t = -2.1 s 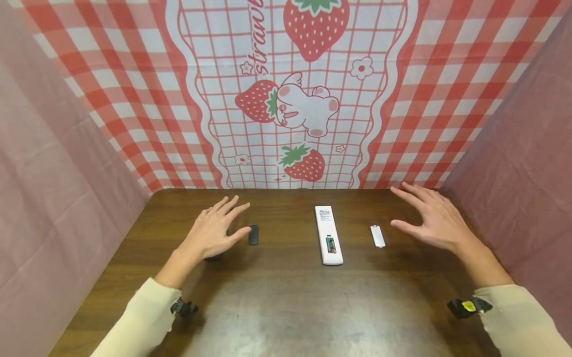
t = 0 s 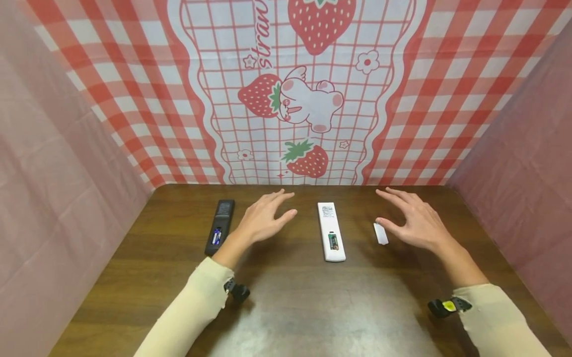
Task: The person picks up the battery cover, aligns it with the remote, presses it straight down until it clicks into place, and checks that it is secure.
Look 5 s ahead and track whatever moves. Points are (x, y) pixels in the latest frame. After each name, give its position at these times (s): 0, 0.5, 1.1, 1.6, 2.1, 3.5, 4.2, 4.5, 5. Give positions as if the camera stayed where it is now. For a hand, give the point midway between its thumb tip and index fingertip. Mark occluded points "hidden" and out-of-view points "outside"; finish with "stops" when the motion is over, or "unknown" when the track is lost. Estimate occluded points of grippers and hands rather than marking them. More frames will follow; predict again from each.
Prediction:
left hand: (300, 202) (312, 201) (317, 202) (320, 198) (325, 201) (336, 207) (333, 210) stops
right hand: (380, 206) (378, 209) (377, 214) (378, 214) (378, 217) (378, 222) (382, 224) stops

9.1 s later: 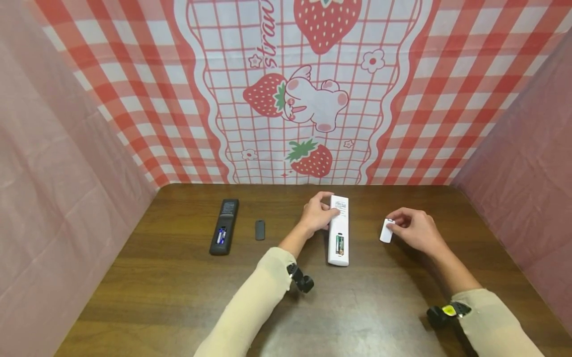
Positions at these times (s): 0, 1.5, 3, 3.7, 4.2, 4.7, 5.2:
white remote control: (339, 230) (337, 228) (329, 216) (322, 213) (320, 210) (315, 210) (314, 210)
white battery cover: (387, 230) (387, 230) (389, 215) (385, 216) (381, 217) (376, 217) (372, 217)
left hand: (341, 202) (339, 200) (330, 189) (322, 185) (319, 182) (314, 182) (313, 183)
right hand: (390, 222) (390, 220) (395, 205) (390, 206) (387, 207) (383, 207) (378, 207)

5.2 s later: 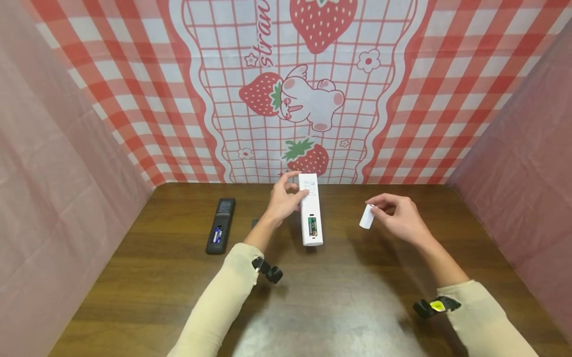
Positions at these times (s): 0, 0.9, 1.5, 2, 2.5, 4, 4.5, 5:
white battery cover: (367, 216) (359, 217) (354, 217) (350, 218) (344, 219) (332, 216) (328, 220) (326, 224)
right hand: (373, 207) (364, 208) (359, 208) (354, 208) (350, 209) (337, 205) (333, 208) (331, 213)

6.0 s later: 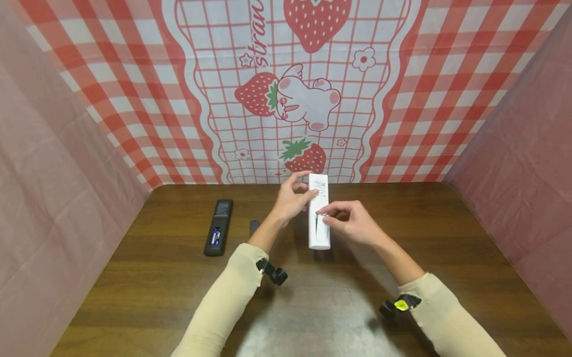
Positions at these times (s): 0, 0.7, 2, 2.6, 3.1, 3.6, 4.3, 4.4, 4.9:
right hand: (326, 217) (324, 216) (333, 197) (331, 197) (327, 200) stops

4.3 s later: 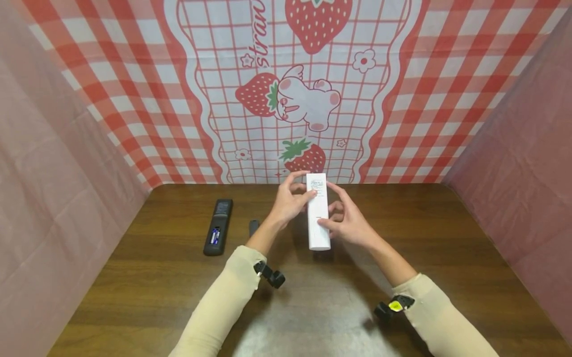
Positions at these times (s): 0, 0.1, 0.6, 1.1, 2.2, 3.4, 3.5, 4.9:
white remote control: (318, 211) (318, 211) (318, 211) (318, 214) (325, 215) (328, 217) (328, 217) (331, 222)
white battery cover: (319, 229) (319, 229) (319, 229) (319, 232) (326, 234) (330, 235) (329, 235) (333, 239)
left hand: (317, 182) (317, 183) (317, 182) (317, 184) (324, 186) (326, 189) (326, 190) (326, 200)
right hand: (328, 201) (328, 202) (328, 202) (327, 203) (333, 205) (336, 206) (336, 206) (340, 213)

